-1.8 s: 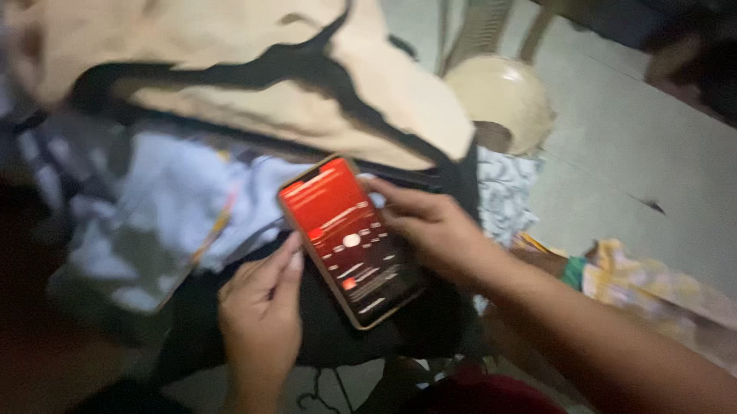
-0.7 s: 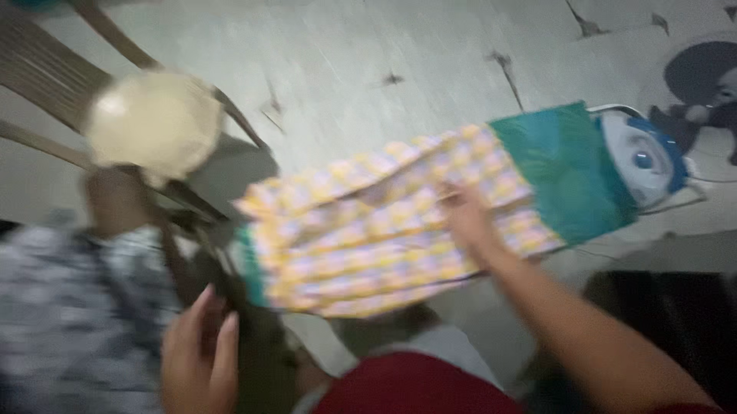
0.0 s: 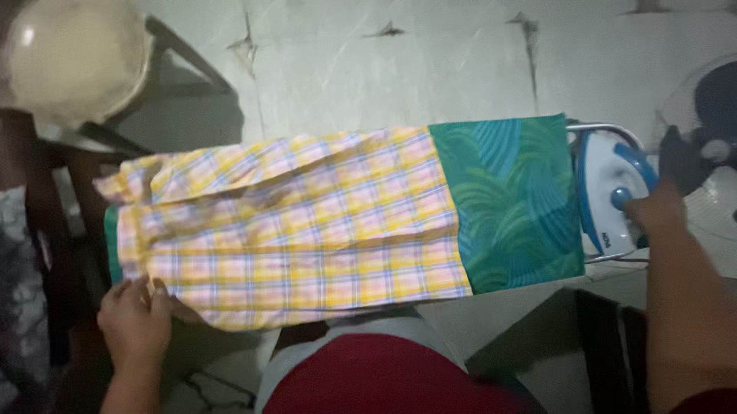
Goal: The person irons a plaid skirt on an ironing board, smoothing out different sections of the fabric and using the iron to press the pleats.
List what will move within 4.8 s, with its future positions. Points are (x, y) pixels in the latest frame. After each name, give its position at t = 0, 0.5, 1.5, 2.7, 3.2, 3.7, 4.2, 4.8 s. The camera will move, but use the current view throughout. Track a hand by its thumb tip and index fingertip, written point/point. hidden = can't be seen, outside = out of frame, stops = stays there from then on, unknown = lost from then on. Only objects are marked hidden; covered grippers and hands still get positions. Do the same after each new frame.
yellow and pink plaid skirt: (294, 228) (413, 235) (511, 232) (511, 241) (502, 235) (492, 226) (498, 235) (506, 238)
blue and white clothes iron: (615, 195) (675, 222) (565, 242) (608, 236) (523, 225) (486, 212) (530, 236) (628, 253)
left hand: (159, 291)/(143, 284) (239, 239)/(224, 229) (344, 202)/(339, 207) (337, 202)/(327, 203) (336, 201)/(332, 206) (337, 200)/(332, 204) (337, 202)/(329, 203) (333, 198)/(325, 202)
right hand: (622, 203)/(653, 194) (672, 240)/(689, 231) (546, 261)/(546, 243) (570, 248)/(571, 225) (480, 238)/(490, 221) (431, 227)/(450, 210) (476, 246)/(490, 228) (586, 258)/(605, 249)

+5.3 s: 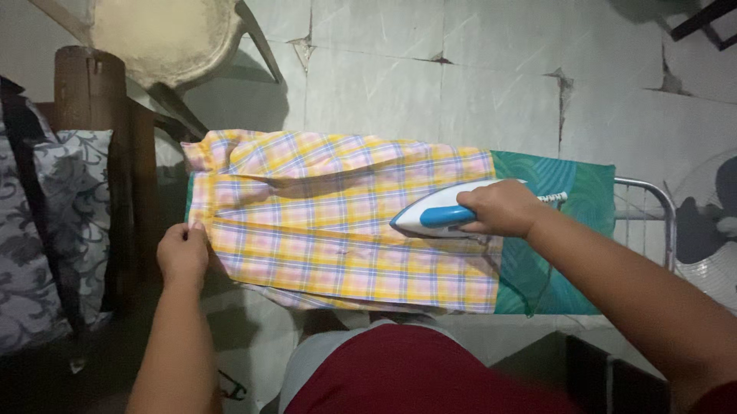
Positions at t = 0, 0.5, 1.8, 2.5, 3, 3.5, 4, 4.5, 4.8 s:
blue and white clothes iron: (458, 213) (470, 198) (428, 197) (474, 211) (456, 207) (457, 201) (366, 213) (332, 216) (422, 207)
right hand: (463, 227)/(472, 208) (472, 208)/(486, 191) (420, 206)/(439, 191) (479, 224)/(493, 204) (459, 222)/(474, 203) (461, 212)/(473, 191) (362, 225)/(377, 205) (335, 231)/(339, 208) (431, 218)/(436, 197)

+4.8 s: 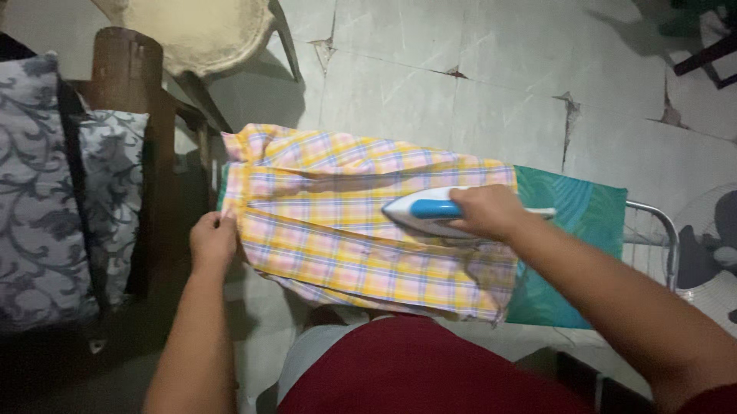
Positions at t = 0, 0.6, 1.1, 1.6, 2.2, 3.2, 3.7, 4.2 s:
blue and white clothes iron: (444, 214) (459, 228) (409, 218) (501, 210) (429, 225) (480, 222) (452, 222) (600, 240)
right hand: (453, 226)/(459, 205) (468, 247)/(474, 228) (411, 227)/(422, 211) (507, 219)/(514, 199) (427, 240)/(437, 220) (487, 235)/(494, 217) (457, 235)/(464, 216) (597, 232)/(612, 234)

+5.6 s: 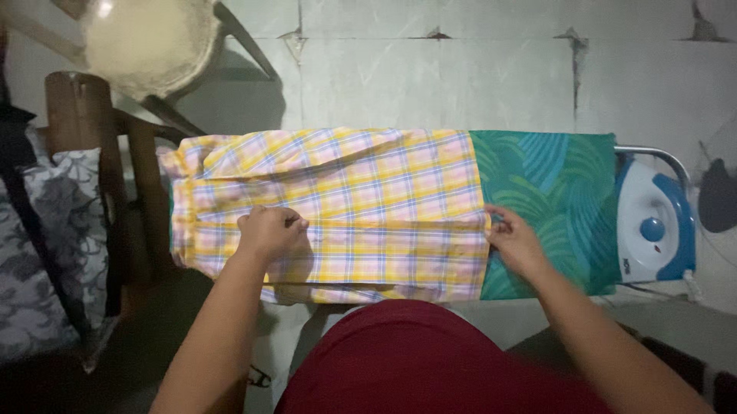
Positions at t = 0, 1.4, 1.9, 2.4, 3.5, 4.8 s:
yellow and pink plaid skirt: (332, 216) (332, 213) (341, 207) (347, 208) (334, 213) (327, 211)
left hand: (306, 226)/(298, 226) (242, 232)/(224, 227) (385, 259)/(387, 223) (387, 261)/(385, 225) (188, 235)/(182, 236) (403, 273)/(408, 235)
right hand: (484, 236)/(486, 205) (482, 229)/(482, 222) (490, 227)/(504, 218) (486, 266)/(491, 268) (493, 261)/(483, 212) (655, 222)/(681, 214)

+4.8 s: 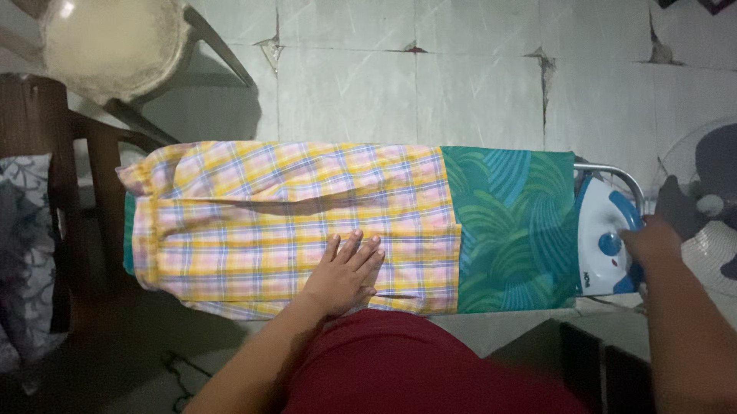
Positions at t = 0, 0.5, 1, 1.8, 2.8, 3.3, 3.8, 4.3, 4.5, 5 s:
yellow and pink plaid skirt: (299, 230) (299, 230) (299, 230) (317, 222) (312, 228) (301, 231) (313, 237) (336, 238) (351, 232) (325, 233)
blue and white clothes iron: (609, 239) (504, 234) (407, 249) (267, 256) (529, 242) (606, 239) (615, 240) stops
left hand: (377, 290)/(381, 251) (375, 289)/(382, 247) (280, 267)/(276, 258) (158, 244)/(157, 247) (154, 250)/(147, 253) (166, 259)/(152, 255) (159, 242)/(142, 239) (188, 222)/(182, 221) (195, 245)/(196, 252) (155, 242)/(166, 243)
right hand: (618, 231)/(641, 224) (503, 240)/(516, 220) (409, 263)/(415, 242) (278, 267)/(286, 249) (523, 231)/(548, 232) (599, 224)/(623, 228) (445, 164)/(457, 171) (479, 191)/(480, 205) (499, 237)/(497, 252) (464, 232)/(467, 206)

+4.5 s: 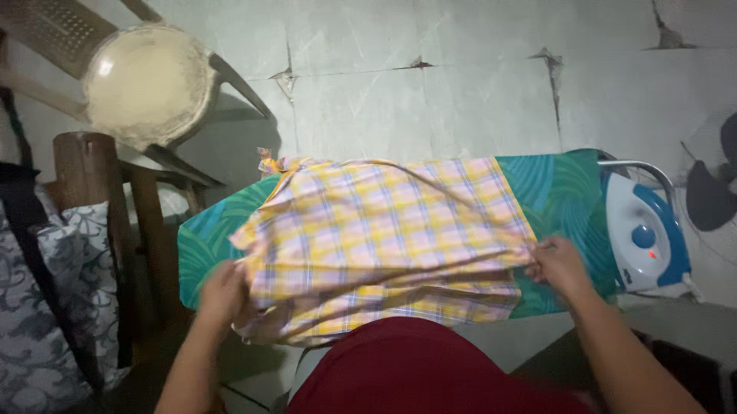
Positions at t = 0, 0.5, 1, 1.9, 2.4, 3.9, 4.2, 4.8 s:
yellow and pink plaid skirt: (382, 246) (357, 249) (354, 252) (344, 247) (341, 249) (331, 245) (336, 240) (335, 237)
blue and white clothes iron: (644, 233) (644, 233) (644, 233) (644, 233) (644, 233) (395, 254) (345, 262) (290, 264)
left hand: (240, 269)/(241, 275) (204, 269)/(213, 270) (204, 268)/(208, 271) (366, 284)/(360, 252) (372, 285)/(359, 251) (213, 274)/(206, 266) (196, 270)/(194, 271) (200, 266)/(196, 268)
right hand: (527, 239)/(526, 254) (492, 237)/(492, 212) (475, 222)/(477, 217) (471, 241)/(470, 232) (630, 216)/(662, 203) (403, 271)/(406, 248) (349, 278)/(358, 257) (290, 277)/(302, 257)

